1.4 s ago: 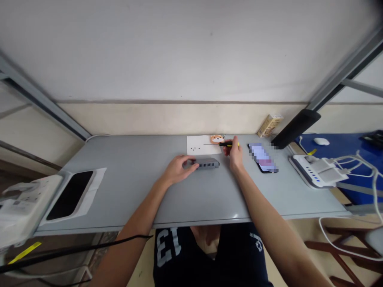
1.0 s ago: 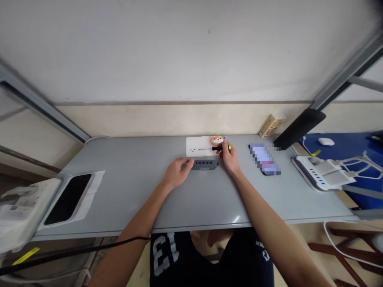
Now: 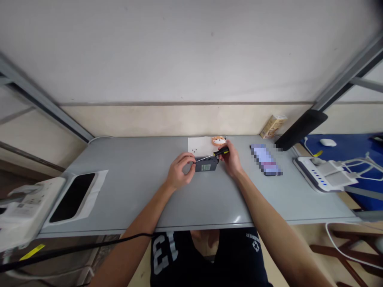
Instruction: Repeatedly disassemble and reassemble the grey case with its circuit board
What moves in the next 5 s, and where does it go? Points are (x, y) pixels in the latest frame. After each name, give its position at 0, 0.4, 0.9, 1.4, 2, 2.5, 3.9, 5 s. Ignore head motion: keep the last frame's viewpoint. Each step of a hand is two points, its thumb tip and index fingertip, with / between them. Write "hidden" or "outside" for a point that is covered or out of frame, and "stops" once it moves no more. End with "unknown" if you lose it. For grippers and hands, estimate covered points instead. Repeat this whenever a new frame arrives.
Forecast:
black and yellow screwdriver: (218, 153) (216, 148) (214, 149) (230, 148) (234, 151) (234, 152) (213, 151) (225, 146)
left hand: (194, 165)/(196, 164) (194, 166)/(197, 165) (194, 166)/(197, 164) (206, 163)/(208, 164) (208, 163)/(209, 163) (209, 164)/(212, 161) (200, 166)/(200, 158) (200, 167)/(200, 160)
right hand: (228, 140)/(220, 150) (225, 141)/(217, 146) (220, 143)/(214, 147) (239, 139)/(234, 146) (240, 143)/(239, 147) (240, 144)/(239, 147) (219, 146)/(213, 148) (236, 139)/(227, 143)

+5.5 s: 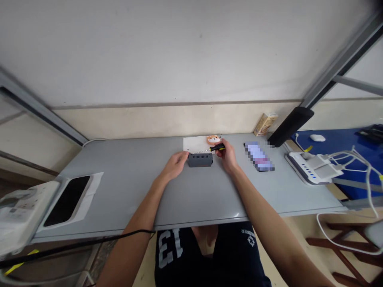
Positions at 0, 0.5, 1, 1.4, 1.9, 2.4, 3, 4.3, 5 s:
black and yellow screwdriver: (214, 148) (214, 149) (205, 149) (213, 146) (224, 149) (225, 150) (225, 150) (232, 150) (224, 162)
left hand: (188, 153)/(191, 158) (188, 157)/(193, 157) (178, 152)/(185, 153) (197, 161)/(202, 155) (195, 163)/(200, 156) (199, 163)/(204, 155) (199, 162)/(206, 156) (193, 158)/(193, 159) (193, 158)/(195, 157)
right hand: (223, 138)/(215, 145) (223, 138)/(215, 145) (210, 145)/(205, 147) (221, 139)/(214, 143) (232, 142)/(231, 144) (233, 142)/(231, 146) (233, 143)/(232, 145) (240, 140)/(235, 147) (224, 151)/(226, 163)

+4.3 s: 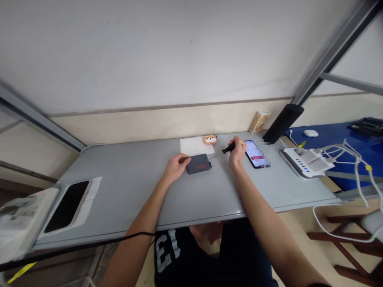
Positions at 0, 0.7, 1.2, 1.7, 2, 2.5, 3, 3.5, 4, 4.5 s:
black and yellow screwdriver: (227, 149) (219, 161) (220, 161) (218, 162) (218, 162) (216, 163) (212, 159) (218, 153) (224, 149) (225, 149)
left hand: (190, 159)/(190, 160) (190, 158)/(192, 157) (191, 162)/(196, 160) (191, 161)/(196, 161) (191, 161)/(196, 161) (191, 161)/(196, 161) (193, 162)/(196, 162) (196, 162)/(196, 164) (190, 145)/(188, 146) (187, 154)/(187, 152)
right hand: (234, 138)/(230, 146) (219, 151)/(221, 162) (219, 150)/(220, 161) (219, 150)/(221, 161) (219, 150)/(220, 161) (217, 151)/(217, 163) (216, 147)/(213, 158) (226, 142)/(220, 149) (233, 142)/(227, 147) (234, 142)/(229, 146)

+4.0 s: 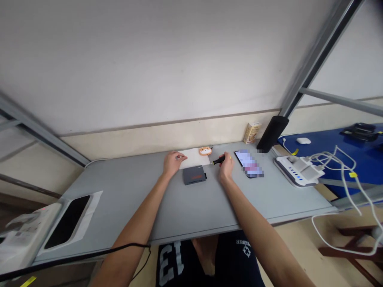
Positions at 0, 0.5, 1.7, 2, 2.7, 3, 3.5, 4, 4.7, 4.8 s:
black and yellow screwdriver: (218, 160) (220, 160) (216, 168) (220, 164) (216, 160) (218, 160) (219, 159) (222, 159) (211, 171) (211, 171)
grey case base with circuit board: (194, 176) (194, 176) (189, 186) (192, 189) (192, 190) (192, 190) (192, 190) (191, 189) (192, 180) (192, 180)
grey case cover: (194, 175) (194, 175) (190, 185) (193, 188) (192, 189) (192, 189) (192, 189) (192, 189) (194, 178) (194, 178)
left hand: (186, 157)/(184, 158) (182, 166)/(183, 164) (191, 177)/(193, 172) (192, 178)/(195, 173) (186, 164)/(187, 165) (188, 159)/(188, 159) (186, 159)/(186, 159) (187, 191)/(191, 175) (188, 188)/(186, 166) (189, 188)/(187, 166)
right hand: (226, 153)/(221, 158) (227, 153)/(222, 157) (220, 155)/(219, 164) (226, 153)/(223, 161) (224, 151)/(219, 157) (226, 151)/(221, 156) (228, 151)/(223, 155) (230, 151)/(225, 156) (212, 158)/(213, 168) (215, 158)/(215, 168)

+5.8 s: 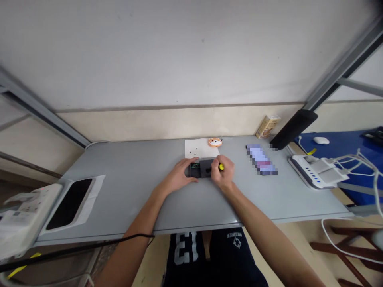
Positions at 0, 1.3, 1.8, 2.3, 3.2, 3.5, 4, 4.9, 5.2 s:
black and yellow screwdriver: (221, 167) (231, 158) (230, 156) (209, 150) (218, 148) (217, 148) (217, 148) (218, 147) (215, 148)
grey case base with circuit board: (195, 170) (204, 169) stops
grey case cover: (206, 168) (217, 166) stops
left hand: (198, 180)/(198, 158) (202, 176)/(206, 169) stops
right hand: (215, 160)/(215, 170) (225, 152)/(226, 162) (223, 151)/(223, 159) (211, 144)/(204, 143) (225, 135)/(220, 142) (224, 135)/(221, 141) (224, 135)/(221, 141) (229, 134)/(221, 140) (222, 136)/(220, 141)

